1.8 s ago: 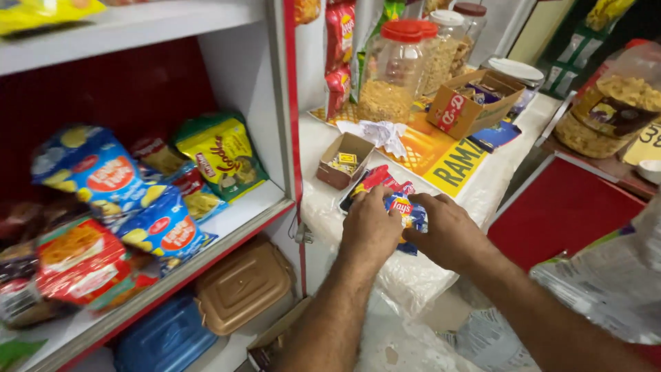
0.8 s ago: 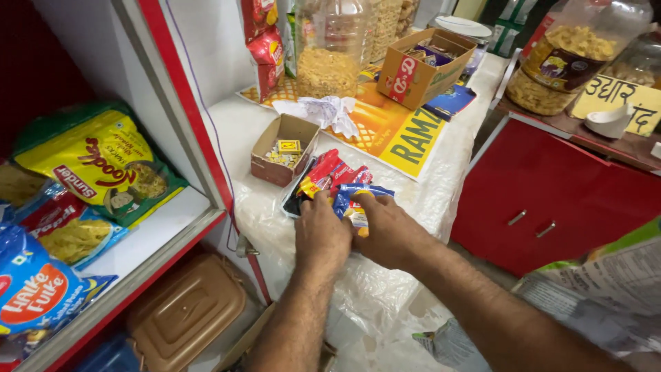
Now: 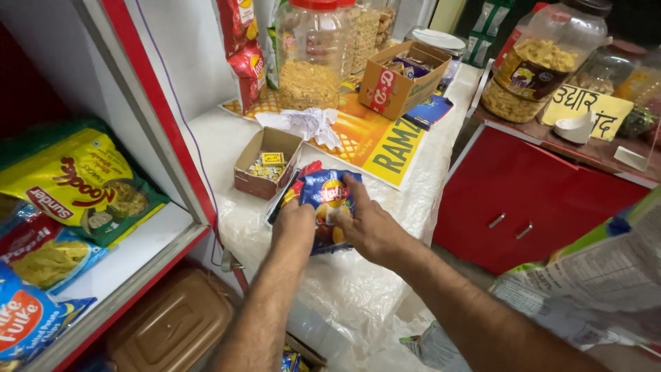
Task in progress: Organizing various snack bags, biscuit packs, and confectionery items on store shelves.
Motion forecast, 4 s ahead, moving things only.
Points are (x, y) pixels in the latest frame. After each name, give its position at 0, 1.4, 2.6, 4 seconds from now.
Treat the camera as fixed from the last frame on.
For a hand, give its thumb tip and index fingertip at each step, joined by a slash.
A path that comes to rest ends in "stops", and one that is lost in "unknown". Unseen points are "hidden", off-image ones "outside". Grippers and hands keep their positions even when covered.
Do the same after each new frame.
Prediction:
blue Lay's chips bag: (329, 208) outside (79, 236) (70, 236)
left hand: (308, 208)/(315, 205) outside (0, 255)/outside (115, 291)/(108, 260)
right hand: (334, 214)/(348, 178) outside/(51, 248) (118, 212)/(136, 210) (181, 292)/(171, 231)

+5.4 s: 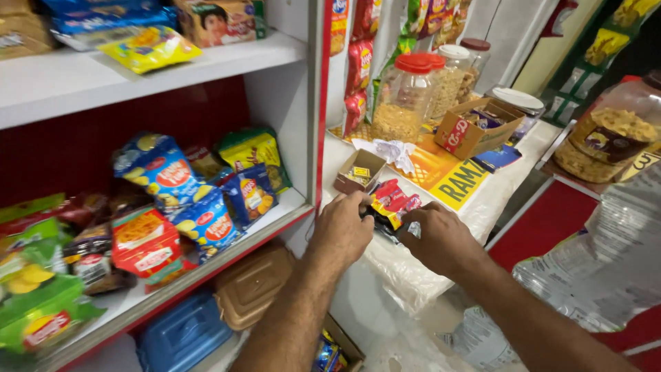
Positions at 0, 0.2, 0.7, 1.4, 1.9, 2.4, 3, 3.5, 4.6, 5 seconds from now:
red and yellow Closeup sachet strip: (391, 202) (391, 202) (390, 193) (389, 195) (376, 182) (345, 188) (295, 290) outside outside outside
left hand: (369, 217)/(367, 201) (383, 212)/(382, 198) (381, 200)/(380, 188) (381, 206)/(375, 196) (380, 198)/(368, 186) (338, 188)/(310, 205) (269, 258)/(274, 267) outside outside outside
right hand: (400, 235)/(405, 221) (402, 235)/(405, 219) (388, 217)/(390, 200) (392, 217)/(392, 213) (384, 170)/(382, 166) (363, 199)/(363, 195) (306, 367)/(301, 350) outside outside outside

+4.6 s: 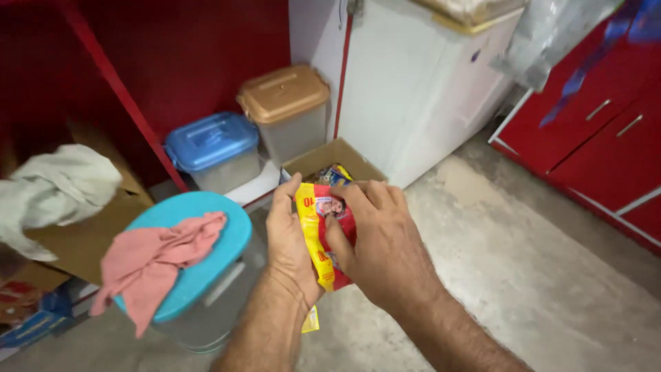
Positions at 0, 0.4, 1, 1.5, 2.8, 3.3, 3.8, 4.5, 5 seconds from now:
red and yellow Closeup sachet strip: (325, 236) (333, 283) (318, 290) (332, 310) (284, 306) (222, 306) (197, 293) (174, 280) (156, 272)
left hand: (293, 176)/(339, 180) (313, 241)/(344, 239) (306, 262)/(324, 257) (323, 275)/(341, 274) (274, 277)/(288, 272) (202, 287)/(206, 278) (172, 272)/(185, 266) (153, 265)/(159, 256) (127, 259)/(134, 253)
right hand: (333, 227)/(337, 193) (335, 279)/(338, 254) (320, 288)/(323, 273) (332, 316)/(335, 297) (289, 310)/(283, 285) (232, 312)/(231, 282) (212, 307)/(211, 275) (196, 278)/(189, 255) (188, 265)/(177, 237)

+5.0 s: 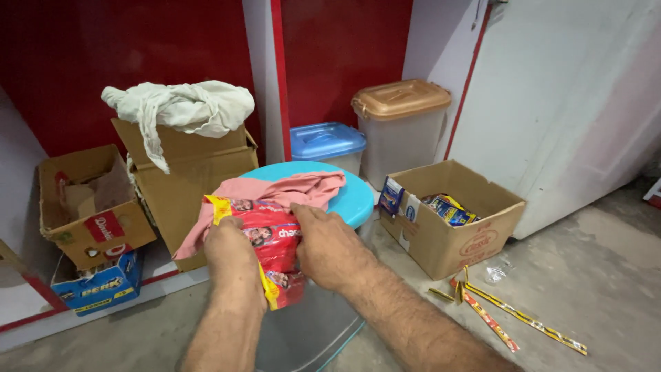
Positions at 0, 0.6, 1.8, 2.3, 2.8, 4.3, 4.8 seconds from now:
red and yellow Closeup sachet strip: (266, 246) (268, 254) (275, 232) (361, 233) (439, 302) (477, 323) (504, 327)
pink cloth: (271, 194) (276, 197) (325, 252) (431, 219) (469, 242) (495, 259) (509, 251)
left hand: (239, 218)/(248, 213) (247, 217)/(263, 218) (241, 199)/(258, 197) (336, 192)/(353, 192) (426, 241)/(458, 238) (446, 262)/(464, 233) (488, 264)/(528, 269)
right hand: (307, 244)/(299, 206) (307, 255)/(296, 205) (319, 211)/(329, 210) (468, 212)/(476, 225) (507, 305)/(482, 253) (517, 318)/(495, 280) (537, 289)/(520, 257)

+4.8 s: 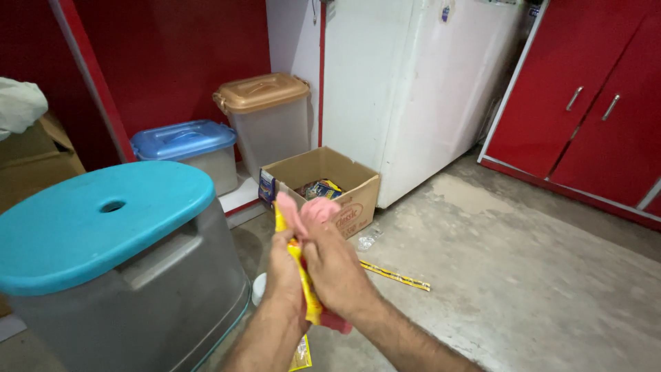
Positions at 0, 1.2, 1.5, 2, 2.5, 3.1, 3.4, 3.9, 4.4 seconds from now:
red and yellow Closeup sachet strip: (307, 279) (290, 278) (292, 255) (293, 281) (303, 275) (296, 287) (299, 285) (303, 276) (300, 267)
pink cloth: (308, 215) (287, 232) (308, 189) (290, 209) (300, 216) (288, 226) (288, 223) (307, 219) (311, 215)
left hand: (290, 228)/(326, 228) (262, 223)/(293, 222) (269, 219)/(297, 214) (267, 210)/(305, 214) (282, 220)/(309, 221) (264, 227)/(300, 222) (266, 227)/(300, 221) (280, 237)/(307, 231) (275, 232)/(303, 225)
right hand: (313, 240)/(305, 217) (285, 251)/(284, 235) (302, 208)/(308, 172) (295, 252)/(278, 230) (307, 246)/(307, 206) (291, 258)/(280, 235) (293, 255)/(282, 226) (308, 252)/(304, 229) (311, 247)/(306, 227)

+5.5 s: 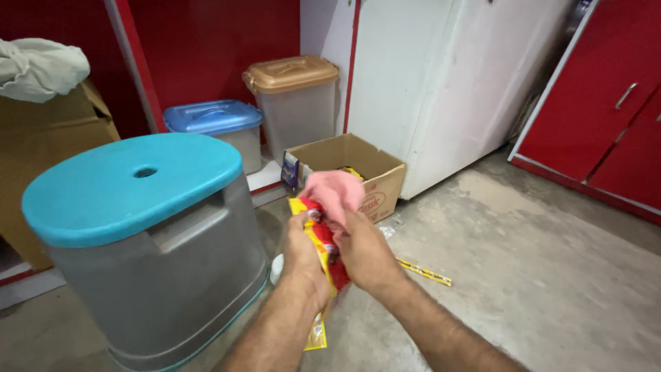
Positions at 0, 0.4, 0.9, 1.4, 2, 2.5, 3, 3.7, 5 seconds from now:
red and yellow Closeup sachet strip: (323, 248) (314, 248) (269, 201) (273, 196) (287, 202) (308, 238) (319, 256) (319, 243) (354, 220)
pink cloth: (335, 194) (313, 200) (292, 213) (303, 204) (307, 218) (335, 227) (337, 213) (323, 202) (323, 198)
left hand: (309, 210)/(336, 207) (293, 208)/(322, 202) (270, 208)/(302, 205) (276, 203)/(311, 201) (303, 200)/(317, 203) (301, 206)/(322, 207) (320, 219)/(332, 219) (314, 193)/(340, 198) (309, 196)/(330, 196)
right hand: (335, 242)/(319, 221) (332, 236)/(325, 220) (306, 254)/(300, 229) (314, 244)/(312, 210) (312, 258)/(305, 222) (332, 262)/(340, 228) (331, 241)/(345, 210) (328, 240)/(320, 200) (329, 243)/(317, 213)

